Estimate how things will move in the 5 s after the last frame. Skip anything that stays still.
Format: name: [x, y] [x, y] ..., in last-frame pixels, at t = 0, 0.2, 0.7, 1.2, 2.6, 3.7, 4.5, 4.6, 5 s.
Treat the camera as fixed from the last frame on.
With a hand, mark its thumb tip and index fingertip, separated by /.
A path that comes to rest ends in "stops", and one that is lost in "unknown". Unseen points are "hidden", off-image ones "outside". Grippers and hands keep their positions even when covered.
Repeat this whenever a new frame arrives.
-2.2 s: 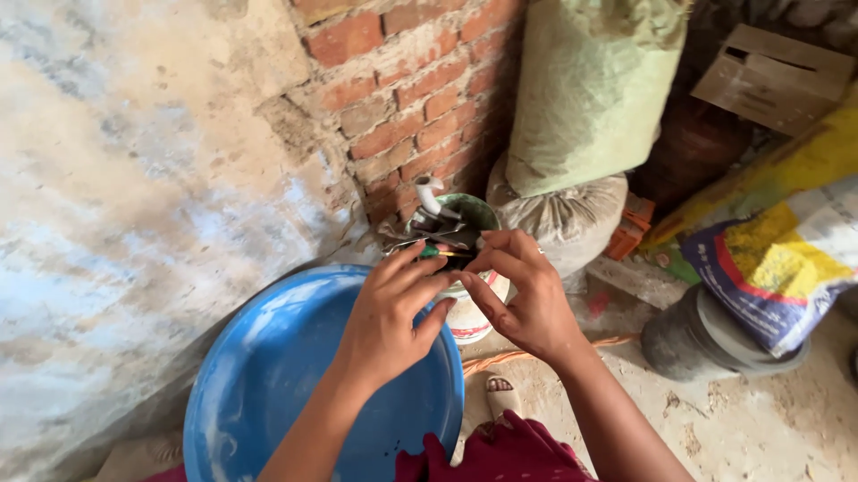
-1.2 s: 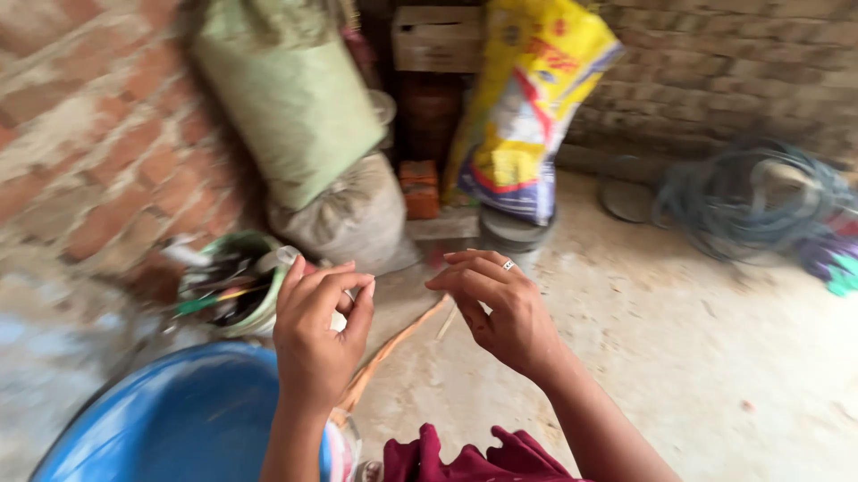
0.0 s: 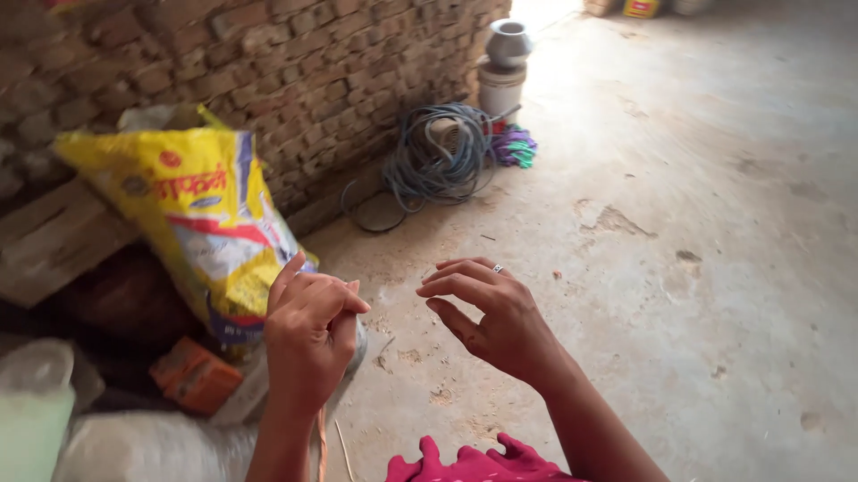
left hand: [351, 295]/[355, 307] [368, 263]/[371, 277] [494, 238]/[512, 227] [738, 236]/[765, 231] outside outside outside outside outside
right hand: [431, 307]/[425, 294] [439, 281]/[432, 269] [549, 274]/[548, 259] [812, 279]/[819, 273] outside outside outside outside outside

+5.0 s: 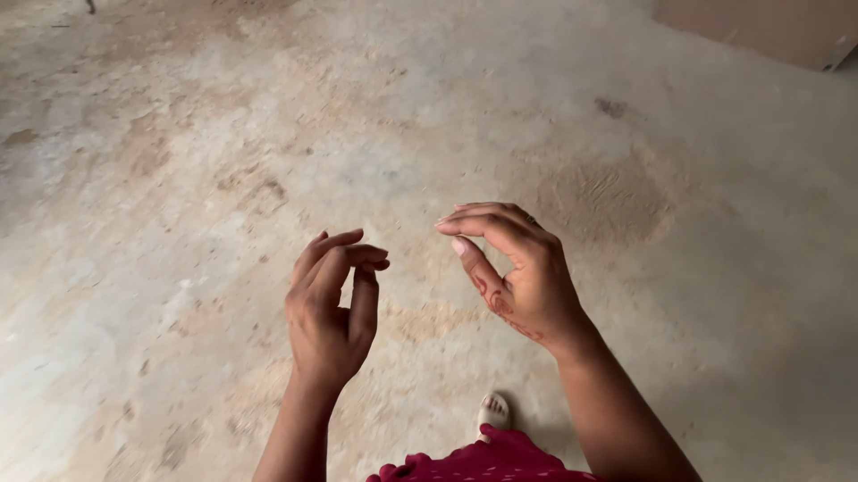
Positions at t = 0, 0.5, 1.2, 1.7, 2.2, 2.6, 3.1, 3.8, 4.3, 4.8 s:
left hand: [357, 268]/[373, 261] [439, 110]/[449, 101] outside outside outside outside outside outside outside outside
right hand: [454, 244]/[446, 227] [501, 94]/[493, 79] outside outside outside outside outside outside outside outside

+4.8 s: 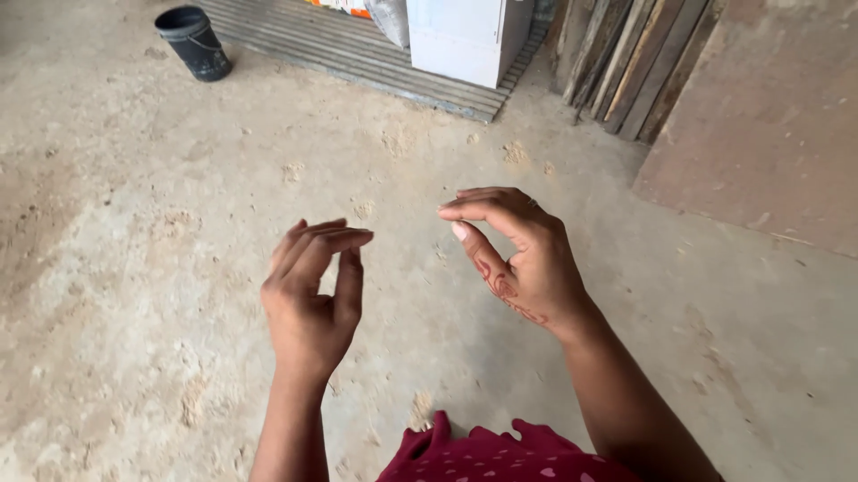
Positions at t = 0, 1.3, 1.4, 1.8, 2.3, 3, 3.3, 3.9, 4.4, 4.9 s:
left hand: [344, 246]/[358, 237] [382, 45]/[388, 39] [381, 46]/[387, 39] outside outside outside outside outside outside outside
right hand: [456, 229]/[445, 211] [429, 22]/[425, 13] [426, 25]/[422, 18] [409, 4]/outside outside outside outside outside outside outside

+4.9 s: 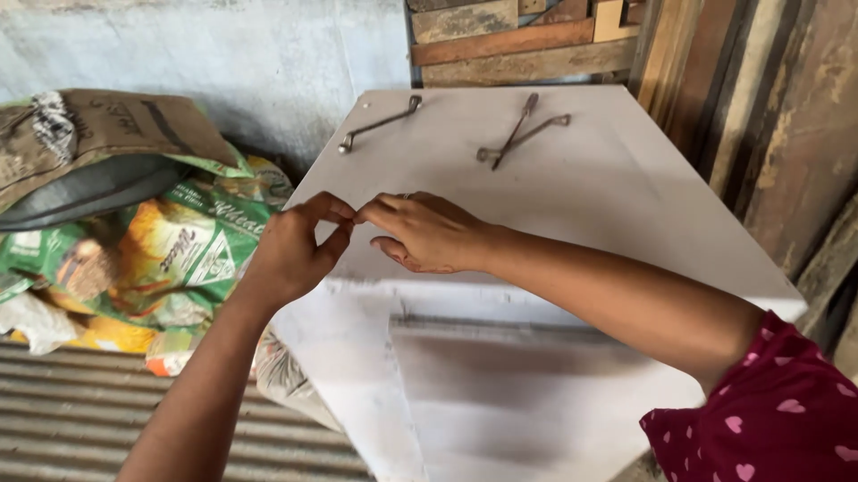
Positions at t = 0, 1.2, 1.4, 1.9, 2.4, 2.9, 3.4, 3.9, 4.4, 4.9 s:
metal offset ring spanner: [381, 122] [381, 122] [382, 123] [382, 134] [387, 143] [383, 152] [387, 161] [403, 168] [382, 233] [403, 245]
left hand: [344, 227]/[346, 214] [358, 156]/[354, 131] [355, 159]/[355, 138] [348, 156]/[358, 145] [363, 164]/[360, 149] [366, 156]/[351, 160] [365, 175]/[359, 168] [373, 180]/[375, 172] [358, 245]/[363, 211] [360, 259]/[362, 248]
right hand: [378, 248]/[362, 219] [366, 166]/[361, 130] [368, 163]/[369, 135] [374, 150]/[372, 136] [373, 158]/[371, 143] [365, 148]/[394, 152] [376, 155]/[380, 143] [411, 164]/[399, 152] [408, 236]/[388, 232] [416, 253]/[403, 238]

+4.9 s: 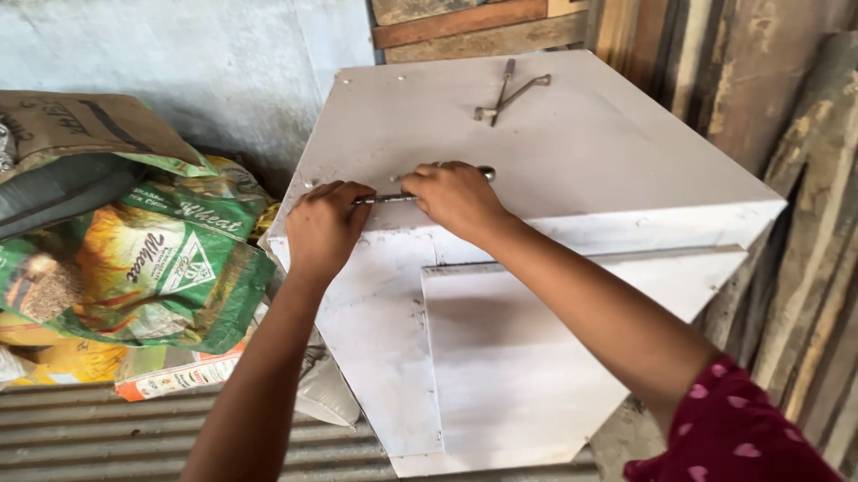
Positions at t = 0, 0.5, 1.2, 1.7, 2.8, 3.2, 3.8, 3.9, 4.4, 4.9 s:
metal offset ring spanner: [405, 197] [426, 208] [562, 356] [552, 376] outside hidden hidden hidden hidden hidden
left hand: [370, 207]/[371, 195] [378, 215]/[382, 201] [512, 360]/[509, 337] [499, 361]/[491, 351] outside unknown
right hand: [423, 199]/[408, 184] [439, 216]/[425, 199] [596, 364]/[625, 349] [578, 403]/[601, 389] outside unknown

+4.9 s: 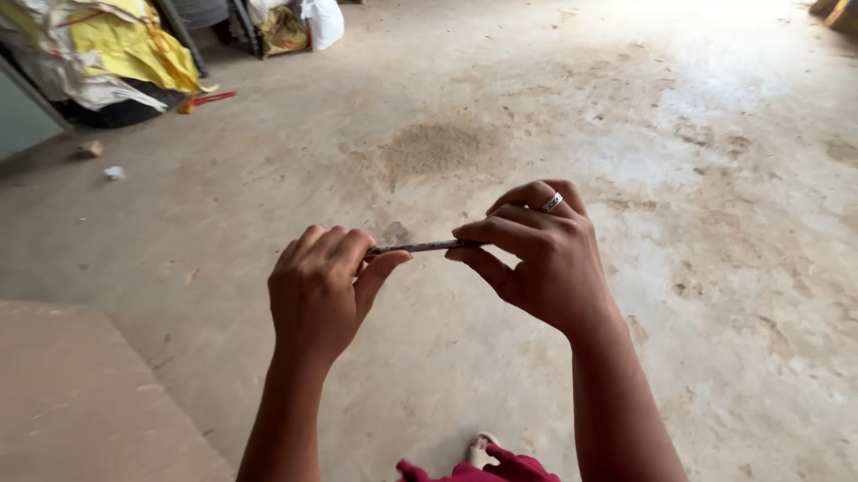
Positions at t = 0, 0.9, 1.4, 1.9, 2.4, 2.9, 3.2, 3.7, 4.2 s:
metal offset ring spanner: [426, 246] [504, 127] [433, 67] [448, 43] outside outside outside outside outside
left hand: [408, 253]/[365, 261] [490, 136]/[456, 140] [422, 74]/[393, 79] [440, 48]/[417, 53] outside/[449, 7] outside outside outside outside
right hand: [450, 255]/[465, 237] [521, 132]/[531, 120] [446, 69]/[454, 59] [460, 43]/[467, 35] outside outside outside outside outside

